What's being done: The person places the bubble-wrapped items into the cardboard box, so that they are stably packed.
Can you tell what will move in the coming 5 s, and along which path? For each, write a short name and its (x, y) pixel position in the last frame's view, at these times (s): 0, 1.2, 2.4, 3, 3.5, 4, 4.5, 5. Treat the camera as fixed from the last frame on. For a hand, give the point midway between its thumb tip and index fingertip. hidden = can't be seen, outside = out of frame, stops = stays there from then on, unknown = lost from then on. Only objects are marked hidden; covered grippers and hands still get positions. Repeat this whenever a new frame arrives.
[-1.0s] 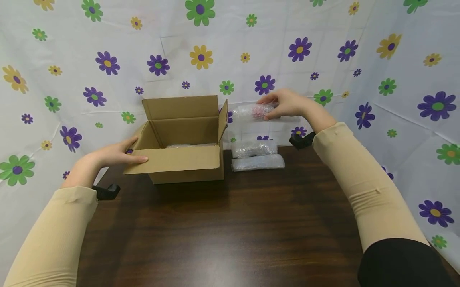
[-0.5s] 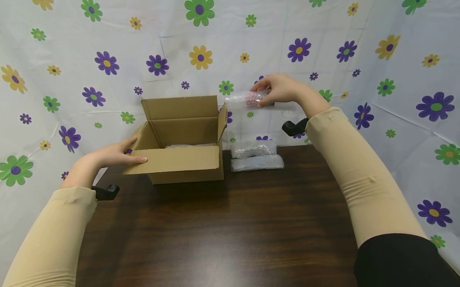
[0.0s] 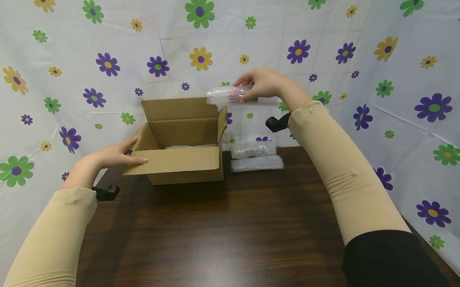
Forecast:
pink bubble-wrapped item: (231, 96) (179, 110) (173, 126) (173, 136) (174, 141) (173, 145) hidden hidden
right hand: (236, 93) (185, 108) (175, 125) (174, 134) (175, 139) (174, 140) (174, 138) (178, 132)

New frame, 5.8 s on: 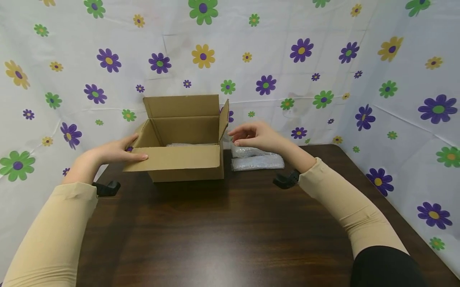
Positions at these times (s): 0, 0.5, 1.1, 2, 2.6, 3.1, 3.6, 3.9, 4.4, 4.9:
right hand: (232, 140) (250, 152) (252, 158) (253, 164) (253, 166) (254, 167) (254, 167) (254, 164) (256, 160) (259, 154)

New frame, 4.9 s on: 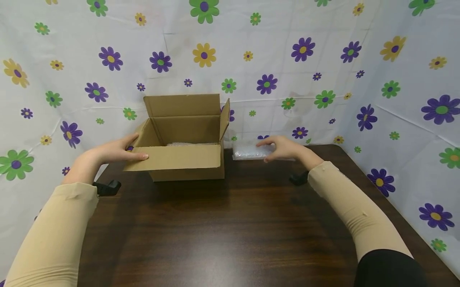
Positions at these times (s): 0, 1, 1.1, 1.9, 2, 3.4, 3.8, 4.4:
long slim bubble-wrapped item: (259, 152) (267, 131) (268, 128) (266, 102) (265, 100) (215, 97) (197, 100) (181, 98)
right hand: (260, 154) (269, 131) (270, 128) (267, 103) (266, 102) (218, 96) (200, 98) (184, 97)

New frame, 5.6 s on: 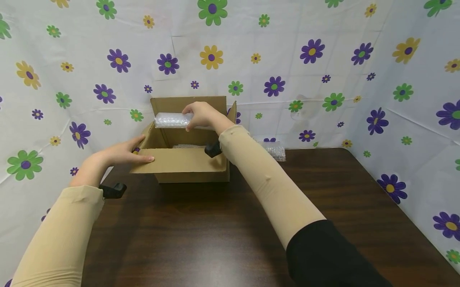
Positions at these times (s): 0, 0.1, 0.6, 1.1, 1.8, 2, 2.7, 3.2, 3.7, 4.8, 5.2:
long slim bubble-wrapped item: (182, 120) (183, 122) (187, 126) (188, 127) (192, 138) (197, 144) stops
right hand: (182, 121) (183, 122) (186, 126) (187, 128) (188, 126) (188, 126) (186, 125) (202, 126) (246, 133) (267, 146) (267, 147)

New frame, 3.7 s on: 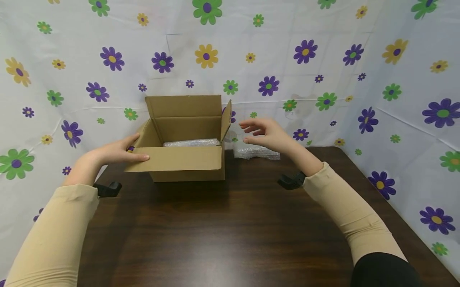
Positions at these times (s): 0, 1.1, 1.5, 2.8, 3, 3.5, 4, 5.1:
right hand: (241, 132) (262, 145) (262, 145) (259, 147) (258, 147) stops

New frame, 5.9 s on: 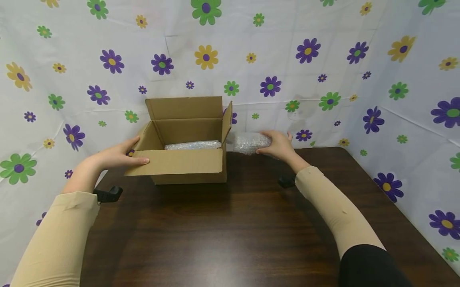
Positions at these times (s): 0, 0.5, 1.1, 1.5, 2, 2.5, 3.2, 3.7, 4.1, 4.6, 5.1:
thick bubble-wrapped cylinder: (257, 143) (257, 143) (259, 140) (259, 136) (263, 126) (266, 113) (257, 95) (239, 86) (222, 88) (202, 94) (187, 102)
right hand: (259, 141) (261, 141) (263, 138) (265, 135) (271, 126) (274, 112) (264, 92) (247, 84) (230, 84) (211, 90) (196, 98)

